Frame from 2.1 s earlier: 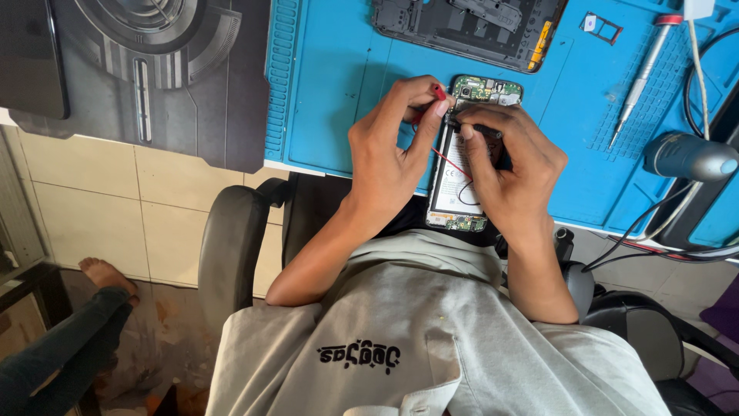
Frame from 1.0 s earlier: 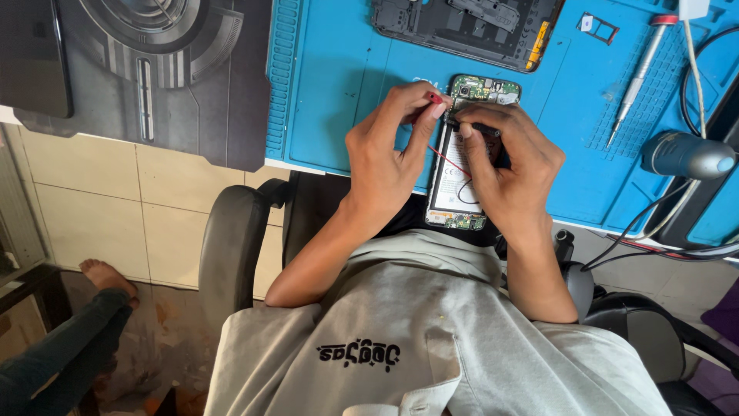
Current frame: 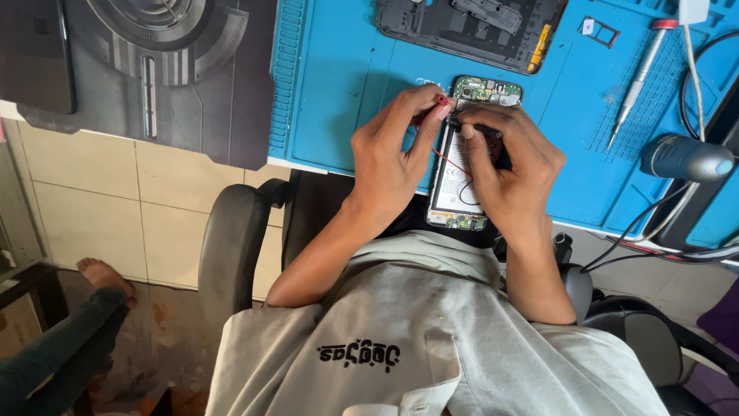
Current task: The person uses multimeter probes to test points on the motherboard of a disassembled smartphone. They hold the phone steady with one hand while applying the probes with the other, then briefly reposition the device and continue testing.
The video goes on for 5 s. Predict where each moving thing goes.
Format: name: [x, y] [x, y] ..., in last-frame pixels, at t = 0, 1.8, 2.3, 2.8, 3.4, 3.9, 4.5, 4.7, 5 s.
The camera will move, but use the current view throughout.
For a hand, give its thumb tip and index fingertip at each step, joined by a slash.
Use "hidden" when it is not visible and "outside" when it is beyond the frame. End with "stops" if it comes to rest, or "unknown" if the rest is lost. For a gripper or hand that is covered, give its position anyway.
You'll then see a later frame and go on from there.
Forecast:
red test probe: [442, 101] hidden hidden [565, 33] [558, 28] [554, 13] [552, 7] stops
black test probe: [476, 127] hidden hidden [594, 68] [586, 65] [576, 47] [576, 42] stops

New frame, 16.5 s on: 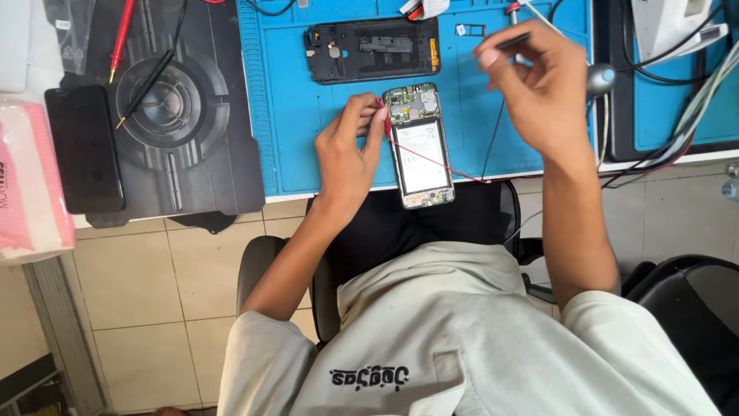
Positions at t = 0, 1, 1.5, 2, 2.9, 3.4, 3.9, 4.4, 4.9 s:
red test probe: [381, 105] [382, 108] [383, 111] [382, 108] [377, 96] [367, 94] [370, 90] [375, 95] [372, 89]
black test probe: [508, 44] [484, 79] [484, 79] [484, 79] [423, 98] [422, 93] [421, 88] [430, 60] [419, 81]
left hand: [383, 109]/[376, 98] [386, 114]/[376, 103] [387, 116]/[377, 105] [386, 113]/[376, 102] [383, 96]/[372, 92] [375, 98]/[364, 92] [378, 95]/[370, 88] [380, 98]/[375, 89] [376, 94]/[369, 83]
right hand: [484, 60]/[482, 57] outside unknown

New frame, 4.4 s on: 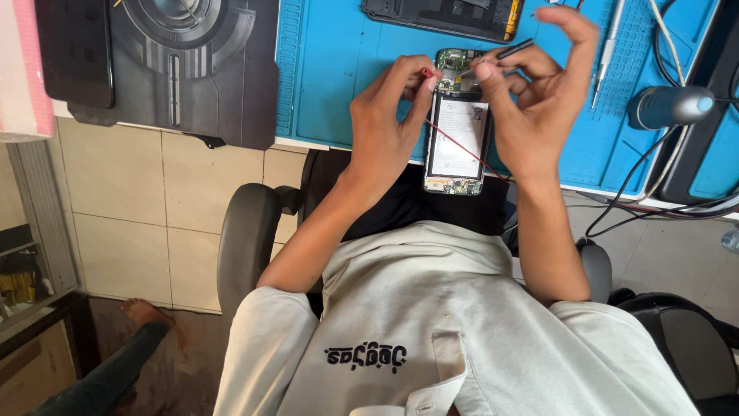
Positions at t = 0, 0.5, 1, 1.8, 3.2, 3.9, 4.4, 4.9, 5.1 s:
black test probe: [508, 51] [482, 69] [478, 68] stops
right hand: [483, 68]/[513, 23] [459, 68]/[464, 62] [458, 69]/[460, 60] [458, 73]/[459, 64] stops

